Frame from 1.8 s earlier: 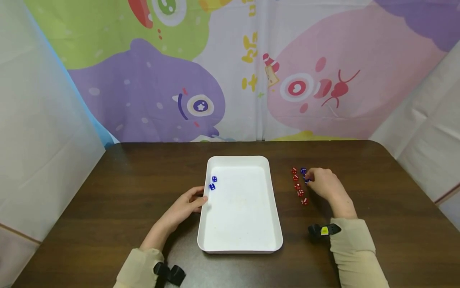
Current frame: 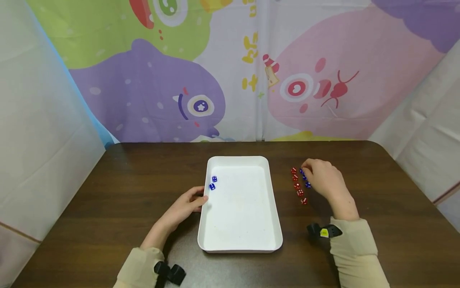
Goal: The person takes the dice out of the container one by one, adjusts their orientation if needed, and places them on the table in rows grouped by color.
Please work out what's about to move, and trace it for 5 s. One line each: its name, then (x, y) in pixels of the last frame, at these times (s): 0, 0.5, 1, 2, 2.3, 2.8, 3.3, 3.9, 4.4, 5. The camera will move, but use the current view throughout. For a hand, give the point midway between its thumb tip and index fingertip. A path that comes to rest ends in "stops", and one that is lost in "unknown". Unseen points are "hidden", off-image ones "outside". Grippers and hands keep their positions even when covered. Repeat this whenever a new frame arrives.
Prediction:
blue die: (214, 179) (214, 179) (214, 179) (214, 179) (214, 179) (214, 179) (216, 181) (219, 174) (223, 168) (237, 162)
right hand: (296, 168) (284, 160) (263, 155) (224, 168) (217, 169) (214, 177) (213, 178) (216, 172) (219, 168) (232, 161)

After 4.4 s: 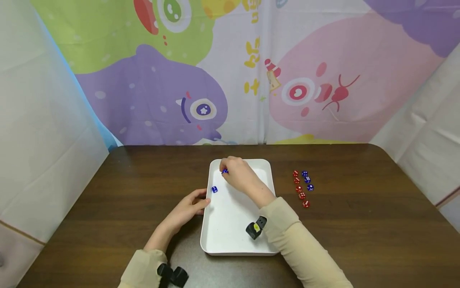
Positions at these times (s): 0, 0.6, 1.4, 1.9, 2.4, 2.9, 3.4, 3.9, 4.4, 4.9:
blue die: (225, 170) (239, 164) (263, 170) (274, 176) (286, 176) (300, 179) (309, 185) (311, 188) (312, 192) (313, 195)
right hand: (221, 170) (234, 164) (257, 169) (268, 175) (279, 175) (292, 179) (301, 184) (307, 190) stops

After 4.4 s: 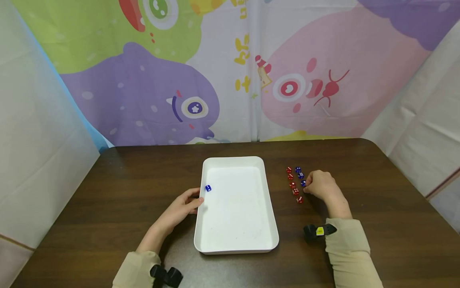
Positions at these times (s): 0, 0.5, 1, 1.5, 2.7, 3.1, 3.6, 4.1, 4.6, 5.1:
blue die: (208, 188) (208, 188) (208, 188) (208, 188) (208, 188) (207, 187) (209, 189) (212, 190) (214, 186) (221, 183)
right hand: (300, 187) (300, 185) (287, 170) (258, 161) (211, 180) (206, 183) (208, 188) (212, 188) (213, 184) (220, 183)

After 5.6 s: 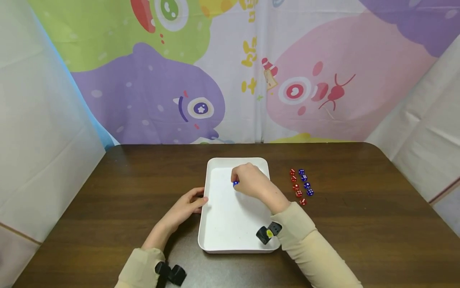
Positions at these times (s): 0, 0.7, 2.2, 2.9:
blue die: (236, 182) (258, 180) (308, 188) hidden
right hand: (233, 181) (251, 179) (301, 187) (308, 197)

